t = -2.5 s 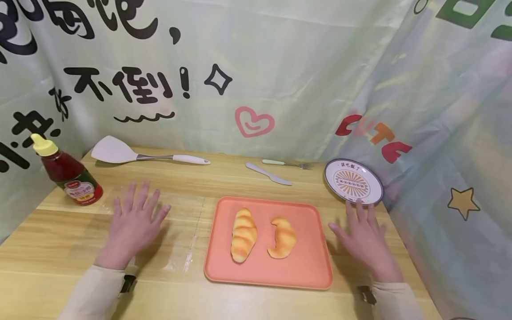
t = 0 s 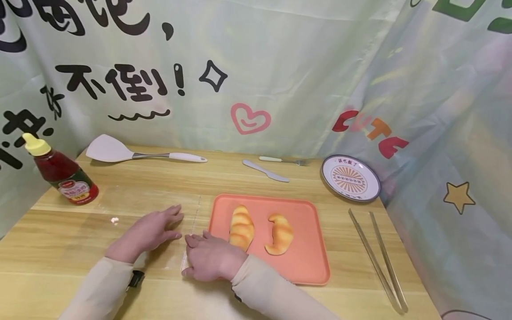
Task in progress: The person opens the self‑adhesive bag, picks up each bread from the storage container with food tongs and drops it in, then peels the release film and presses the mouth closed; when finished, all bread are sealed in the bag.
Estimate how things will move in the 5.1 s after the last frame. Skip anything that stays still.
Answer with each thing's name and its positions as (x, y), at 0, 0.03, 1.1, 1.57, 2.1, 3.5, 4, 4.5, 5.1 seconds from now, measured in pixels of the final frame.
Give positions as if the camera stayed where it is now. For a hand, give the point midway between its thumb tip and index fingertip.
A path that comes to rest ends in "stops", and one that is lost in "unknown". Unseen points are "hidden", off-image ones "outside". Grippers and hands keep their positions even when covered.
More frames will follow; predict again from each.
left hand: (185, 227) (185, 227) (177, 217) (175, 218) (176, 214) (175, 209) (172, 206) stops
right hand: (187, 263) (187, 263) (189, 261) (194, 251) (197, 251) (196, 251) (197, 252) (198, 250) (205, 242)

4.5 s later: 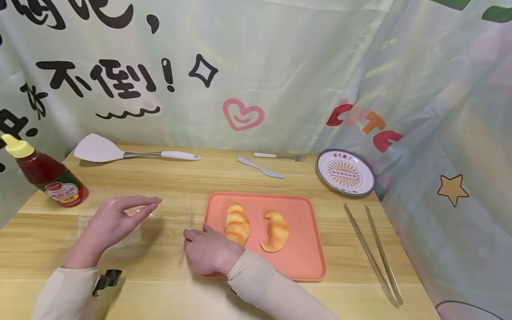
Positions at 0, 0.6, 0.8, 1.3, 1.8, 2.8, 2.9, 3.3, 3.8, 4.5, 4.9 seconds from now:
metal food tongs: (376, 255) (376, 255) (376, 255) (376, 255) (376, 255) (375, 254) (376, 254) (375, 253) (378, 240) (359, 228) (343, 237)
right hand: (192, 250) (199, 242) (207, 234) (269, 210) (325, 211) (384, 261) (383, 263) (384, 265) (393, 251) (373, 244) (359, 252)

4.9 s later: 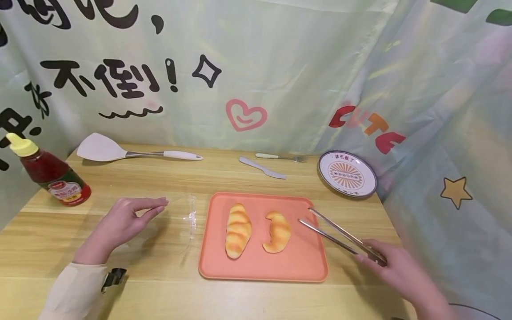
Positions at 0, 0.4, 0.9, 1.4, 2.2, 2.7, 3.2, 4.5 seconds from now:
metal food tongs: (346, 238) (333, 247) (327, 249) (325, 246) (316, 231) (296, 223) (264, 219) (231, 216)
crescent-shaped croissant: (279, 232) (279, 232) (279, 232) (279, 230) (269, 225) (249, 220) (217, 224) (186, 227)
right hand: (362, 253) (351, 261) (345, 267) (345, 263) (343, 241) (323, 230) (292, 222) (257, 215)

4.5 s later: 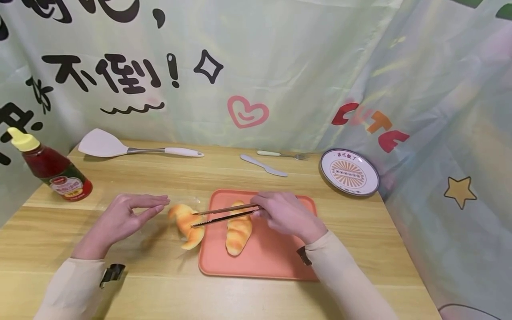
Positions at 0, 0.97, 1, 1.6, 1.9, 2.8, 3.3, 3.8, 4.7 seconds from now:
metal food tongs: (232, 213) (212, 214) (211, 214) (199, 213) (194, 213) (186, 212) (184, 212) (188, 211) (231, 206)
crescent-shaped croissant: (186, 224) (170, 229) (169, 229) (161, 228) (156, 229) (147, 231) stops
right hand: (258, 212) (237, 214) (236, 214) (228, 214) (223, 214) (210, 214) (208, 214) (213, 216) (253, 214)

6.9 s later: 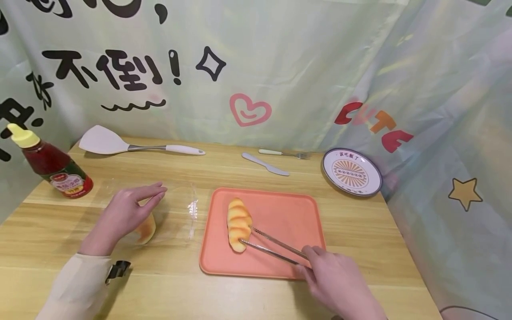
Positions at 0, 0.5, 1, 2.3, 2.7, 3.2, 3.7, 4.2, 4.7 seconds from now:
metal food tongs: (285, 252) (282, 247) (284, 244) (276, 242) (271, 235) (253, 231) (238, 227) (226, 222) (221, 220)
long striped bread roll: (239, 225) (240, 223) (240, 220) (231, 222) (222, 215) (204, 217) (189, 216) (179, 215) (175, 215)
right hand: (307, 269) (311, 262) (311, 258) (304, 255) (301, 247) (285, 239) (268, 233) (256, 228) (249, 225)

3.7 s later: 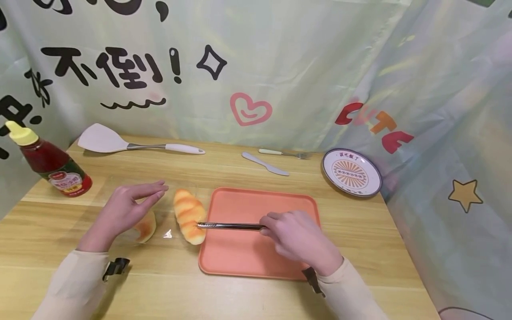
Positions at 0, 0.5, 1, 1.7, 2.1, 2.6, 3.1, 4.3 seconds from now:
clear plastic self-adhesive bag: (148, 212) (148, 211) (148, 212) (150, 212) (150, 212) (151, 210) (150, 207) (146, 202)
metal food tongs: (238, 227) (226, 222) (221, 219) (211, 214) (205, 215) (202, 209) (199, 205) (220, 209)
long striped bread roll: (190, 216) (178, 216) (175, 215) (168, 215) (163, 215) (160, 210) (156, 203) (165, 204)
right hand: (268, 233) (256, 227) (249, 225) (241, 219) (236, 218) (233, 214) (231, 209) (242, 216)

